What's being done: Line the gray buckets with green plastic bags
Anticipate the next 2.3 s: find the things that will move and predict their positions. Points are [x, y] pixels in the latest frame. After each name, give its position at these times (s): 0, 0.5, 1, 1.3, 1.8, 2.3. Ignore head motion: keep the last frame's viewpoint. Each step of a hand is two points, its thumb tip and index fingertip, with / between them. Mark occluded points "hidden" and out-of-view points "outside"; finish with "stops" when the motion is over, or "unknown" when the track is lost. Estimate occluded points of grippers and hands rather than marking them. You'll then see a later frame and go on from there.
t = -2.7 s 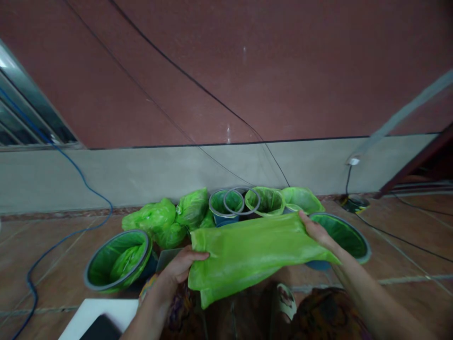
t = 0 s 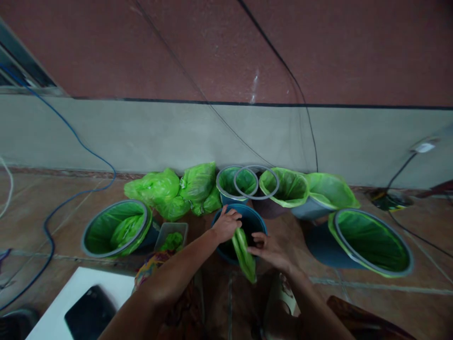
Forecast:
green plastic bag: [244, 253] [241, 243] [238, 252] [239, 251] [241, 246] [240, 247]
left hand: [236, 227]/[239, 230] [218, 227]/[221, 224] [208, 243]/[212, 233] [215, 244]/[222, 231] [226, 221]/[225, 223] [232, 222]/[232, 211]
right hand: [249, 250]/[250, 238] [263, 236]/[262, 238] [260, 249]/[249, 240] [252, 263]/[242, 248] [256, 220]/[254, 223] [247, 221]/[244, 222]

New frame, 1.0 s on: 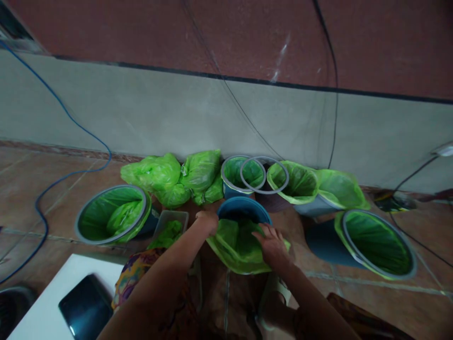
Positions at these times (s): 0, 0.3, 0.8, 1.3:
left hand: [211, 236]/[216, 226] [219, 238]/[226, 225] [231, 215]/[230, 217] [238, 216]/[238, 205]
right hand: [266, 246]/[254, 236] [257, 260]/[247, 244] [264, 216]/[261, 219] [254, 217]/[250, 217]

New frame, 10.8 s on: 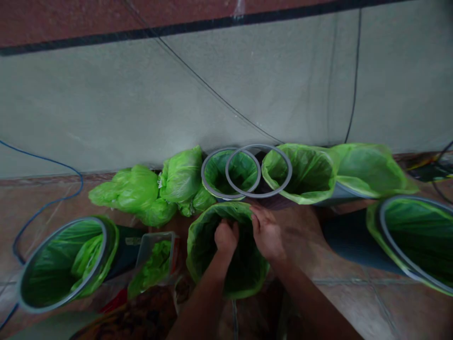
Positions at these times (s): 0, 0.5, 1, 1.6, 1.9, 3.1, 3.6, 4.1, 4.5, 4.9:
green plastic bag: [228, 249] [229, 253] [227, 256] [233, 256] [234, 264] [237, 266] [237, 264] [230, 262] stops
blue-gray bucket: [228, 253] [228, 253] [228, 253] [233, 258] [234, 265] [237, 267] [237, 263] [231, 263] stops
left hand: [236, 224]/[231, 225] [240, 223]/[241, 226] [236, 221]/[238, 223] [220, 215]/[220, 202] [220, 219]/[221, 213] [231, 216]/[233, 213] [221, 213]/[217, 206] [219, 206]/[215, 217] [220, 216]/[222, 214] [212, 226]/[214, 211]
right hand: [255, 216]/[249, 207] [254, 220]/[252, 215] [255, 220]/[249, 215] [251, 218]/[248, 214] [271, 241]/[273, 234] unknown

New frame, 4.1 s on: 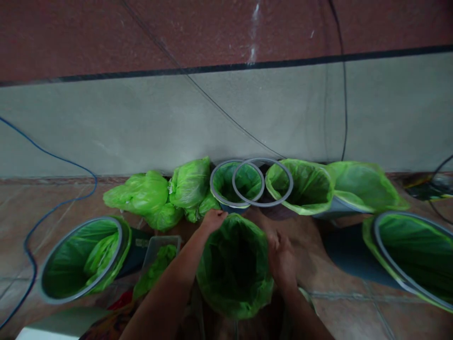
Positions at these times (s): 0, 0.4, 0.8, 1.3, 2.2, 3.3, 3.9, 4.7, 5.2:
green plastic bag: [236, 265] [235, 268] [235, 266] [234, 267] [243, 259] [239, 260] [245, 263] [247, 262] [239, 266]
blue-gray bucket: [236, 266] [235, 269] [235, 266] [235, 268] [243, 260] [239, 262] [245, 265] [247, 264] [239, 268]
left hand: [226, 213]/[222, 222] [227, 222]/[229, 220] [218, 231]/[220, 218] [231, 218]/[231, 219] [233, 214]/[234, 213] [215, 220]/[219, 214] [236, 214]/[236, 213] [235, 226]/[233, 208] [232, 214]/[231, 218]
right hand: [269, 235]/[272, 231] [242, 221]/[240, 220] [249, 230]/[249, 222] [237, 219]/[236, 220] [254, 214]/[253, 218] [245, 218]/[244, 214] [260, 223]/[260, 216] [261, 228]/[259, 224] [260, 224]/[259, 217]

